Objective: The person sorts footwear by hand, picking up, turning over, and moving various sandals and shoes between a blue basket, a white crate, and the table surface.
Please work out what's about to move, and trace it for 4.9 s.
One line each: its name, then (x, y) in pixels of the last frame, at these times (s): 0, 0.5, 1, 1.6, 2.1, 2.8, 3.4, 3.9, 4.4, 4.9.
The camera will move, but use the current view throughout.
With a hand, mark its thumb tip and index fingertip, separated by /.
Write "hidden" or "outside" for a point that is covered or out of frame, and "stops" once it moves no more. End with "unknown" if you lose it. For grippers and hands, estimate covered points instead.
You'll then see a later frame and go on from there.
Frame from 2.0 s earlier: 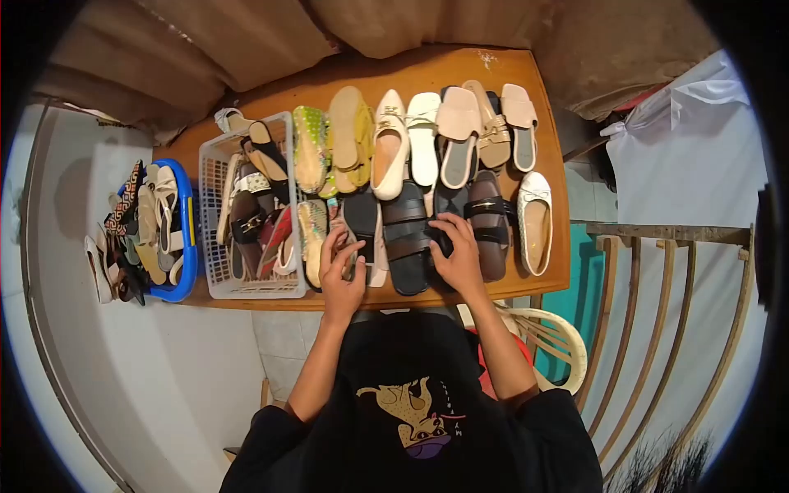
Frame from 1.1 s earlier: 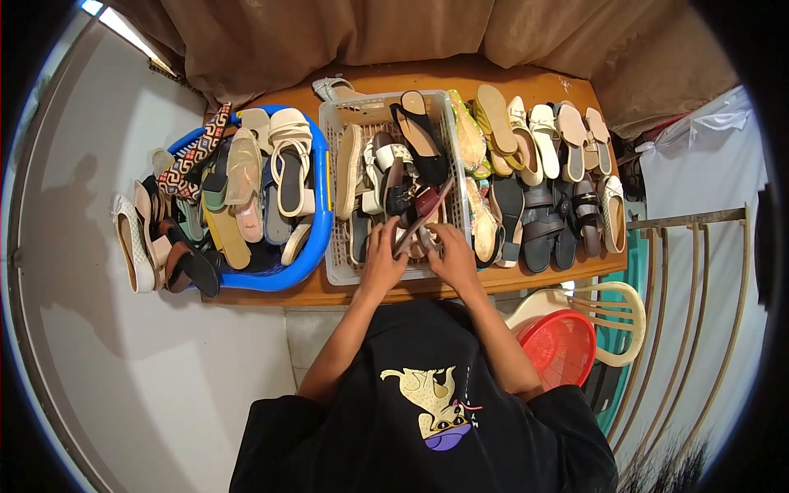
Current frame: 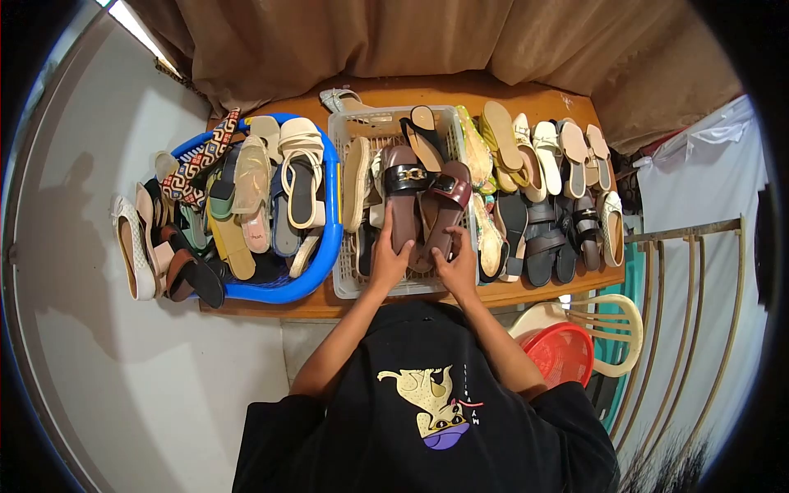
maroon buckle slide: (444, 212) (446, 205) (458, 170) (453, 170) stops
brown slide with black strap and gold buckle: (402, 200) (405, 190) (410, 192) (400, 173) (353, 180) (353, 180) (353, 180) (353, 180) (353, 180) hidden
clear studded jelly sandal: hidden hidden hidden hidden (400, 251) (398, 247) (420, 254) (433, 201) (397, 196) (397, 196)
left hand: (411, 242)/(387, 201) (404, 252)/(394, 215) (417, 253)/(399, 242) (415, 223)/(410, 232) (374, 228)/(366, 215) (395, 253)/(395, 250) (390, 251)/(386, 248) (391, 226)/(393, 217) (366, 265)/(364, 254) (143, 259)/(113, 239)
right hand: (433, 251)/(446, 230) (441, 246)/(463, 215) (464, 215)/(476, 174) (461, 214)/(458, 183) (417, 248)/(408, 235) (405, 263)/(406, 238) (434, 284)/(445, 245) (439, 262)/(460, 220) (406, 270)/(399, 240) (268, 183)/(262, 156)

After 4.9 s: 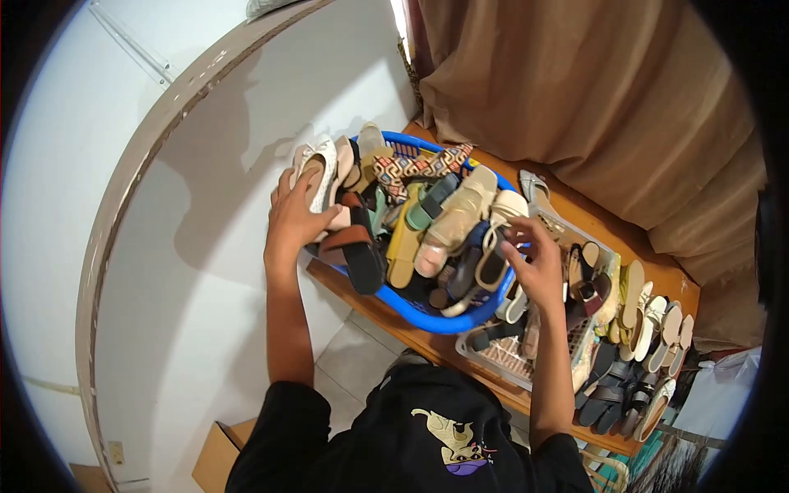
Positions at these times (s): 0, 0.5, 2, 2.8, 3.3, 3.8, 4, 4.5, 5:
white quilted ballet flat: (319, 174) (316, 193) (432, 203) (391, 190) stops
geometric patterned flat: (420, 166) (428, 165) (503, 217) stops
beige block-heel mule: (341, 173) (341, 173) (341, 173) (341, 173) (402, 217) (434, 231) (464, 237) (517, 251) (533, 277)
beige block-heel mule: hidden hidden (450, 199) (430, 202) (429, 206) (492, 229) (511, 244) (555, 268) (619, 317)
left hand: (333, 212)/(312, 171) (325, 214)/(312, 178) (436, 215)/(432, 186) (404, 220)/(399, 200) (409, 244)/(396, 226) (416, 291)/(410, 234) (430, 279)/(458, 236) (484, 278)/(512, 264) (520, 288)/(544, 301)
right hand: (503, 247)/(510, 223) (383, 191)/(389, 158) (475, 278)/(473, 247) (432, 279)/(424, 245) (431, 264)/(425, 232) (501, 291)/(514, 252) (514, 316)/(516, 269) (532, 339)/(552, 299) (565, 340)/(596, 310)

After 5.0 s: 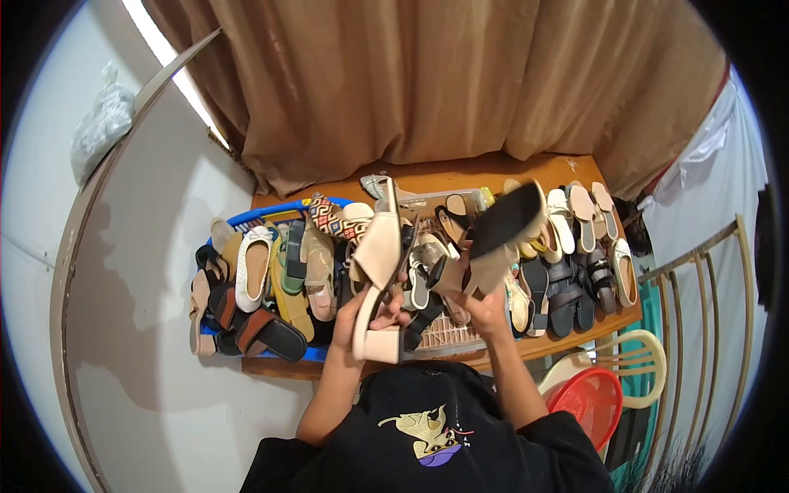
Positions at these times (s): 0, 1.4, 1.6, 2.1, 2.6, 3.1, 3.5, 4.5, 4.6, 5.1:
beige block-heel mule: (378, 266) (499, 316) (495, 311) (562, 300) (597, 245) (572, 209) (572, 211) (578, 211) stops
beige block-heel mule: (496, 240) (508, 317) (509, 305) hidden hidden hidden hidden hidden hidden hidden
left hand: (371, 283)/(400, 279) (468, 332)/(487, 306) (476, 325)/(478, 311) (540, 319)/(535, 305) (575, 262)/(570, 254) (562, 214)/(556, 209) (565, 214)/(555, 207) (577, 215)/(558, 195) (579, 211)/(559, 192) (577, 223)/(558, 197)
right hand: (452, 294)/(465, 251) (515, 299)/(516, 297) (533, 300)/(535, 277) (552, 323)/(565, 298) (592, 255)/(593, 240) (580, 229)/(589, 205) (583, 228)/(587, 206) (587, 227)/(583, 212) stops

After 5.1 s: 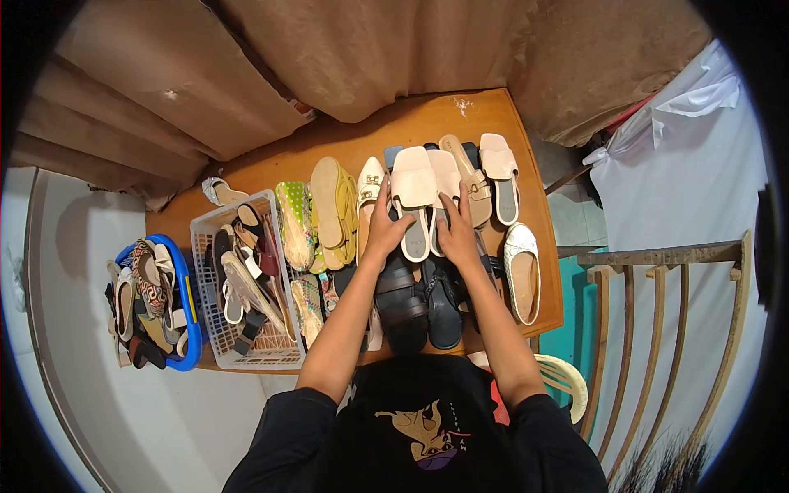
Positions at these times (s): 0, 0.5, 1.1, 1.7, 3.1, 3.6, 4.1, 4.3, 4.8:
left hand: (413, 217)/(386, 176) (382, 268)/(363, 232) (263, 349)/(250, 333) (245, 329)/(226, 306) (243, 323)/(232, 306) (255, 333)/(245, 318) (176, 362)/(175, 359) (161, 349)/(154, 341) (102, 323)/(97, 317)
right hand: (442, 219)/(444, 194) (429, 263)/(439, 235) (318, 339)/(317, 313) (269, 321)/(268, 297) (243, 335)/(251, 306) (266, 333)/(267, 318) (263, 333)/(266, 311) (243, 334)/(245, 305) (121, 333)/(112, 319)

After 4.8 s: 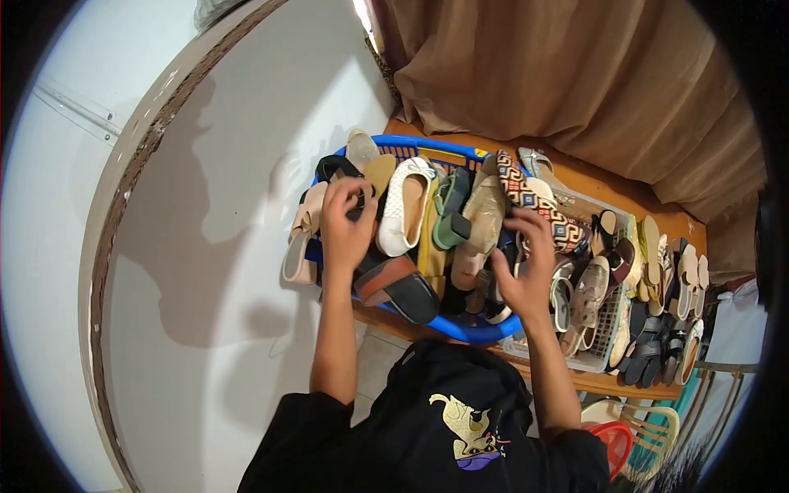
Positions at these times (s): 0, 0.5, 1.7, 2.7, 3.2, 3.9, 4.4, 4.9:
clear jelly sandal with pink insole: (361, 150) (371, 151) (365, 186) (401, 151) stops
black sandal with two brown straps: (394, 283) (394, 283) (387, 277) (469, 241) (472, 236) (490, 224) (467, 225) (467, 225)
mustard yellow slide: (432, 253) (432, 253) (432, 253) (432, 253) (416, 253) (371, 207) (380, 204) (380, 204)
left hand: (372, 202)/(367, 184) (367, 144)/(357, 144) (373, 220)/(366, 206) (409, 272)/(399, 262) (420, 277)/(401, 270) (363, 236)/(365, 217) (411, 255)/(403, 241) (439, 290)/(428, 258)
right hand: (499, 252)/(510, 223) (377, 171)/(387, 153) (404, 281)/(424, 260) (509, 239)/(510, 230) (517, 246)/(522, 228) (526, 243)/(527, 227) (463, 315)/(453, 294) (452, 311)/(440, 291)

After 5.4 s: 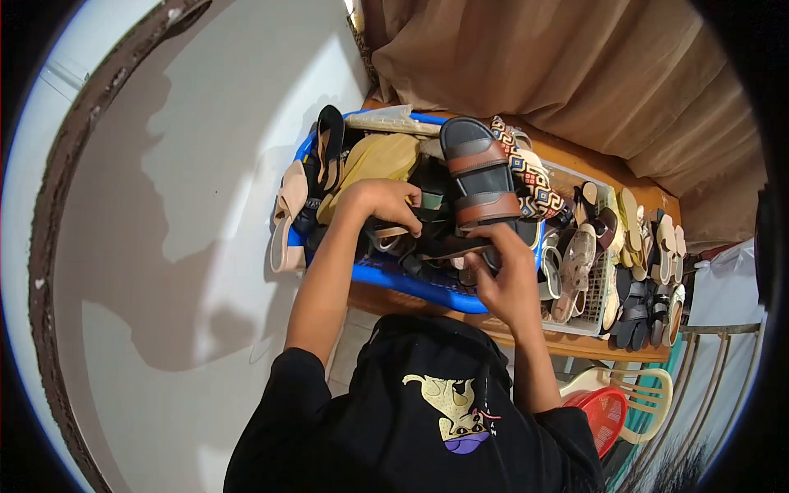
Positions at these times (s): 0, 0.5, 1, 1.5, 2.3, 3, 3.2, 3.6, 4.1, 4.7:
black slingback shoe: (392, 229) (400, 182) (457, 174) (471, 213) (572, 254) (598, 243) (604, 246) (601, 253) (623, 259) (623, 257)
black slingback shoe: (456, 248) (525, 235) (493, 218) (512, 219) (608, 261) (630, 311) stops
left hand: (416, 237)/(408, 211) (353, 192)/(370, 159) (451, 226)/(444, 188) (467, 242)/(446, 193) (574, 255)/(568, 238) (594, 247)/(583, 231) (597, 250)/(588, 235) (599, 267)/(591, 239) (617, 290)/(618, 240) (621, 237)/(627, 242)
right hand: (474, 257)/(477, 235) (573, 216)/(603, 214) (507, 162)/(516, 164) (516, 210)/(528, 175) (608, 258)/(620, 227) (634, 298)/(632, 273) (630, 293)/(627, 269) (637, 296)/(634, 272) (632, 293)/(631, 268) (637, 289)/(644, 276)

